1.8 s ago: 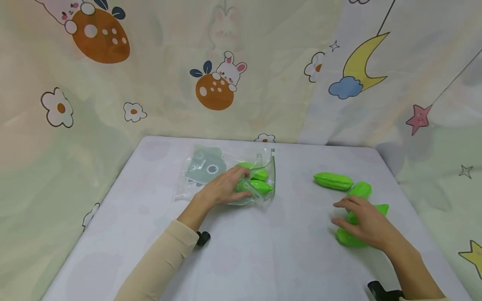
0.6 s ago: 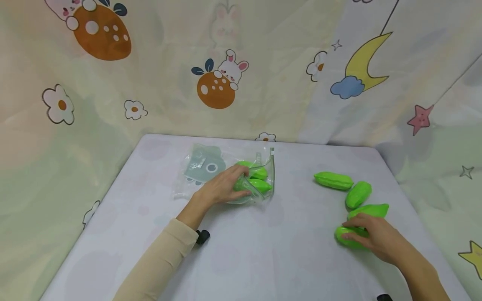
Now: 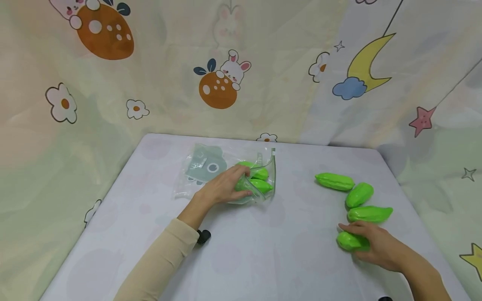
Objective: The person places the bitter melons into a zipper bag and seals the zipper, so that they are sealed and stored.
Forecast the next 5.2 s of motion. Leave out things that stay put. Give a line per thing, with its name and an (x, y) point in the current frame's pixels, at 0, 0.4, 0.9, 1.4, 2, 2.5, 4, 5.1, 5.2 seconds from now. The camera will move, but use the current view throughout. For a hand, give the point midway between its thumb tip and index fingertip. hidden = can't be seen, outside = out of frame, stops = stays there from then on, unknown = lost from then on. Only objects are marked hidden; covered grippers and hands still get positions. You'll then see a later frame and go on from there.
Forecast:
green bitter melon: (354, 242) (349, 232) (342, 226) (332, 215) (316, 198) (302, 185) (281, 188) (274, 190) (274, 190)
right hand: (349, 241) (342, 230) (339, 226) (328, 218) (315, 200) (302, 189) (284, 191) (279, 195) (278, 194)

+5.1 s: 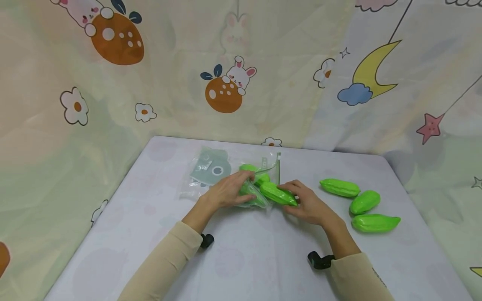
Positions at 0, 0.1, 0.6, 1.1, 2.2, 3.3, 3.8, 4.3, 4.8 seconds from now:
green bitter melon: (278, 194) (277, 194) (271, 193) (267, 193) (265, 189) stops
right hand: (283, 199) (282, 199) (277, 199) (275, 200) (278, 197) (315, 200) (330, 200) (348, 207) (361, 215)

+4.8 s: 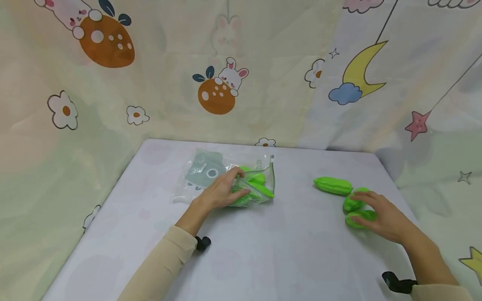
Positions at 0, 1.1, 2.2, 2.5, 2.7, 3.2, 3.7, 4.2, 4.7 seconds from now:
green bitter melon: (362, 220) (359, 221) (360, 217) (354, 213) (349, 211) (342, 206) (333, 202) (327, 199) (316, 193)
right hand: (354, 212) (364, 223) (359, 219) (352, 216) (347, 214) (342, 209) (334, 205) (327, 202) (317, 196)

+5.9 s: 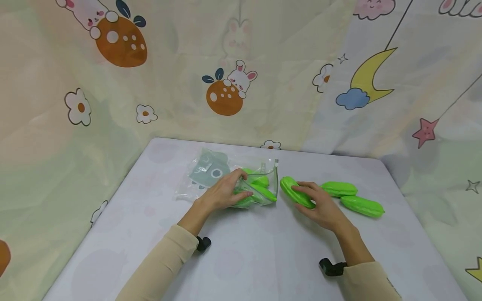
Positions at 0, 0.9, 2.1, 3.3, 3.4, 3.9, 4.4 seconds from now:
green bitter melon: (297, 192) (283, 191) (272, 188) (267, 186) stops
right hand: (296, 198) (285, 195) (282, 194) (279, 189) (278, 189) (285, 192) (298, 190)

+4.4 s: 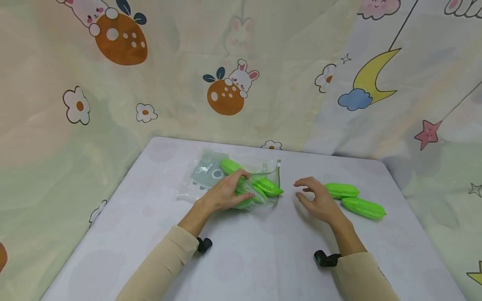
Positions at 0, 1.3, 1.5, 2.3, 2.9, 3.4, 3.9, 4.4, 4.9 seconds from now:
green bitter melon: (364, 208) (364, 208) (359, 206) (361, 208) (366, 208) (369, 209) (367, 207) (365, 200) (358, 196)
right hand: (299, 191) (339, 201) (343, 202) (358, 214) (367, 214) (371, 213) (369, 210) (366, 203) (358, 200)

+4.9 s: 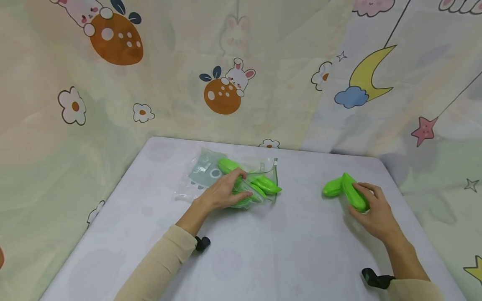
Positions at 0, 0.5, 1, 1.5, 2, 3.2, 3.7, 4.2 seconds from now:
green bitter melon: (355, 193) (342, 189) (329, 190) (313, 187) (300, 190) (287, 197) (284, 193) (278, 190)
right hand: (355, 198) (343, 194) (330, 195) (315, 192) (301, 195) (288, 201) (285, 198) (283, 194)

